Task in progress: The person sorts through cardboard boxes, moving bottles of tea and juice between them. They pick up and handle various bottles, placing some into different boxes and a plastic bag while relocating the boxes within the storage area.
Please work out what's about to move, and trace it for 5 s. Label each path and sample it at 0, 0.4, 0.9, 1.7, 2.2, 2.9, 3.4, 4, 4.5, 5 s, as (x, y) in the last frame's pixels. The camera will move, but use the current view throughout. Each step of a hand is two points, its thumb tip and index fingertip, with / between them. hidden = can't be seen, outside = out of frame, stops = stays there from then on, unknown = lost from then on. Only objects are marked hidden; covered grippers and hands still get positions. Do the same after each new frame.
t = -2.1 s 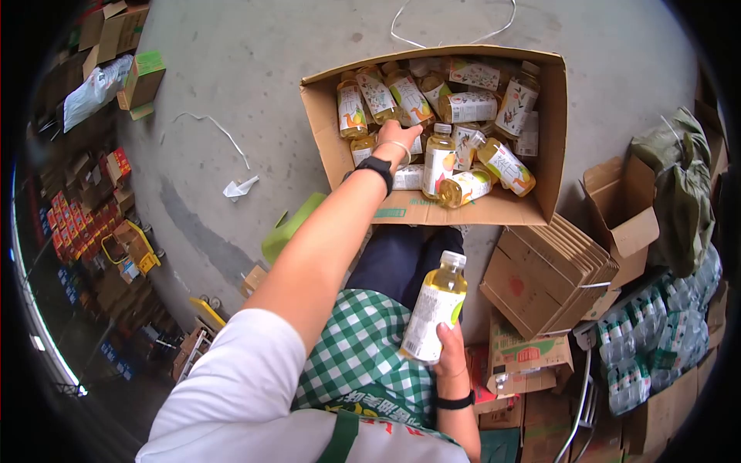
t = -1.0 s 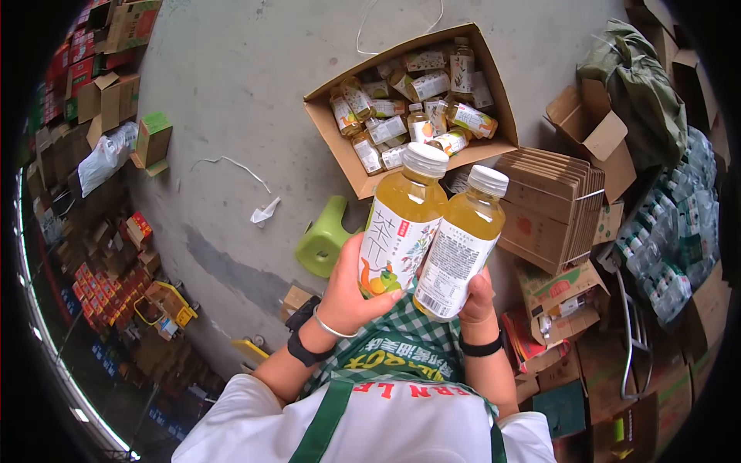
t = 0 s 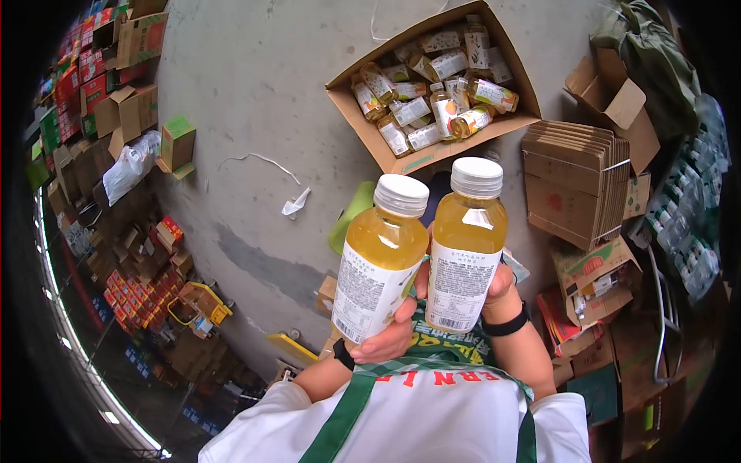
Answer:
yellow tea bottle with white and green label: (465, 251) (442, 258) (477, 256) (551, 360) (558, 398) (580, 399) (574, 407) (563, 406) (572, 377) (588, 369)
yellow tea bottle with white and green label: (377, 264) (354, 269) (378, 223) hidden hidden hidden hidden hidden hidden hidden
yellow tea bottle with white and green label: hidden hidden hidden (580, 330) (580, 330) (580, 330) (580, 330) (580, 330) (585, 326) (571, 357)
left hand: (381, 293)/(401, 318) (366, 305)/(374, 331) (351, 250)/(404, 243) (587, 340)/(576, 325) (585, 390)/(578, 385) (605, 388)/(598, 377) (596, 398)/(588, 393) (579, 399)/(574, 397) (586, 364)/(577, 363) (596, 362)/(587, 360)
right hand: (499, 288)/(425, 243) (480, 298)/(405, 250) (492, 275)/(459, 239) (548, 372)/(556, 352) (558, 405)/(565, 384) (580, 414)/(585, 396) (572, 417)/(577, 403) (558, 400)/(560, 392) (580, 330)/(582, 332) (572, 365)/(571, 352)

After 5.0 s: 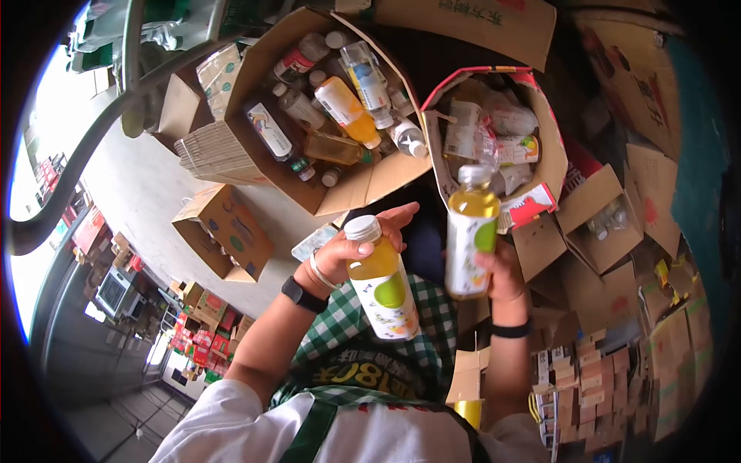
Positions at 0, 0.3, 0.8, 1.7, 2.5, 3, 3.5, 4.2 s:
yellow tea bottle with white and green label: (381, 284) (405, 288) (404, 298) (388, 276) (389, 259) (393, 257) (388, 259) (391, 263)
yellow tea bottle with white and green label: (471, 235) (444, 273) (452, 285) (429, 263) (416, 250) (419, 246) (418, 246) hidden
yellow tea bottle with white and green label: (462, 130) (462, 130) (462, 130) (462, 130) (462, 130) (463, 118) (503, 202) (448, 240)
left hand: (368, 247)/(396, 247) (386, 260)/(419, 264) (383, 273)/(423, 275) (401, 223)/(423, 243) (383, 238)/(406, 246) (387, 238)/(409, 243) (375, 231)/(404, 236) (391, 211)/(416, 200)
right hand: (479, 254)/(468, 223) (461, 298)/(439, 259) (467, 314)/(444, 267) (434, 285)/(418, 262) (473, 177)/(481, 160) (446, 135)/(477, 132) (516, 229)/(491, 190) (458, 277)/(484, 229)

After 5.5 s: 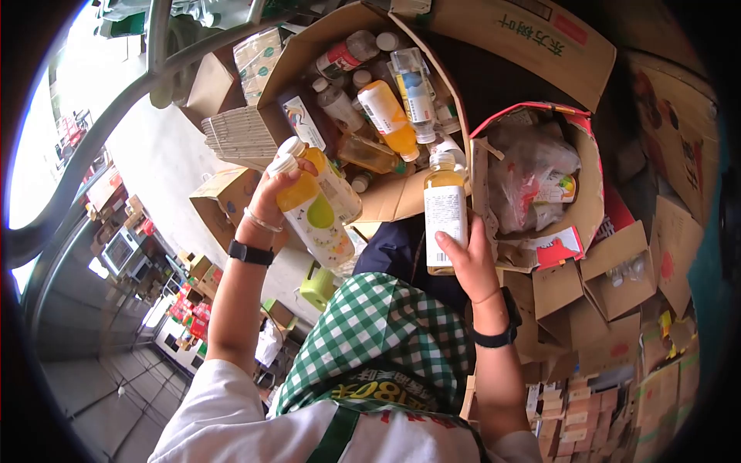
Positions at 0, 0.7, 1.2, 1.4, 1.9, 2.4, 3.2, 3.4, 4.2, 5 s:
yellow tea bottle with white and green label: (313, 216) (474, 267) (554, 135) stops
yellow tea bottle with white and green label: (325, 183) (487, 222) (543, 182) (564, 166) stops
yellow tea bottle with white and green label: (445, 215) (557, 238) (579, 198) stops
dark red tea bottle with green neck band: (303, 124) (303, 124) (309, 127) (303, 137) (317, 243) (385, 187) stops
clear bottle with blue and yellow label: (413, 93) (413, 93) (413, 93) (415, 91) (416, 97) (432, 171) hidden hidden (438, 135) (438, 135)
clear bottle with white label: (338, 105) (338, 105) (338, 105) (338, 105) (338, 105) (341, 109) (393, 174) (389, 176) (389, 186) (389, 186)
yellow tea bottle with green neck band: hidden (347, 133) (347, 133) (347, 133) (347, 133) (347, 133) (347, 133) (347, 133) (396, 184) (404, 226)
pale yellow tea bottle with green neck band: (370, 154) (370, 154) (370, 154) (370, 154) (370, 154) (372, 149) (348, 189) stops
left hand: (296, 175)/(309, 151) (446, 228)/(454, 203) (340, 155)/(331, 158) (335, 164)/(332, 166) (332, 281)/(337, 280) (368, 165)/(352, 157) (402, 215)/(404, 191) (408, 233)/(406, 194) (361, 213)/(345, 170) (385, 269)/(356, 230)
right hand: (441, 234)/(459, 212) (538, 259)/(562, 238) (433, 180)/(444, 156) (388, 144)/(421, 107) (393, 134)/(423, 113) (416, 231)/(438, 195) (385, 89)/(386, 76) (385, 94)/(391, 83) (417, 181)/(400, 154) (375, 217)/(370, 178)

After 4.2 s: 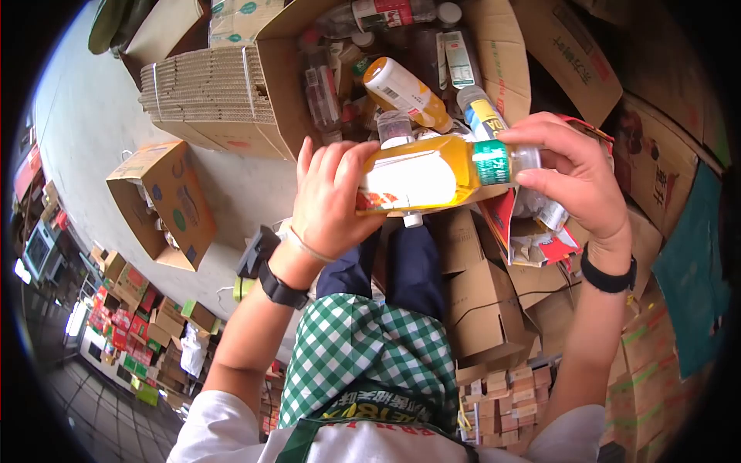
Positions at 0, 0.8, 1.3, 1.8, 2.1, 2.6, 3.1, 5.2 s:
yellow tea bottle with green neck band: (440, 172) (431, 226) (364, 181) (364, 89) (364, 89) (364, 89) hidden hidden
open brown cardboard box with red logo: (589, 263) (589, 263) (589, 263) (589, 263) (589, 263) (589, 263) (589, 263) (606, 338)
left hand: (378, 206)/(377, 143) (411, 282)/(380, 231) (380, 246)/(364, 224) (536, 423)/(536, 451) outside (548, 353)/(565, 341) (558, 306)/(572, 291) (617, 371)/(616, 364)
right hand: (526, 175)/(509, 137) (513, 221)/(505, 162) (509, 188)/(524, 168) (398, 244)/(412, 207) (374, 293)/(385, 258) (464, 364)/(474, 345) (514, 353)/(532, 352) (582, 386)/(576, 388)

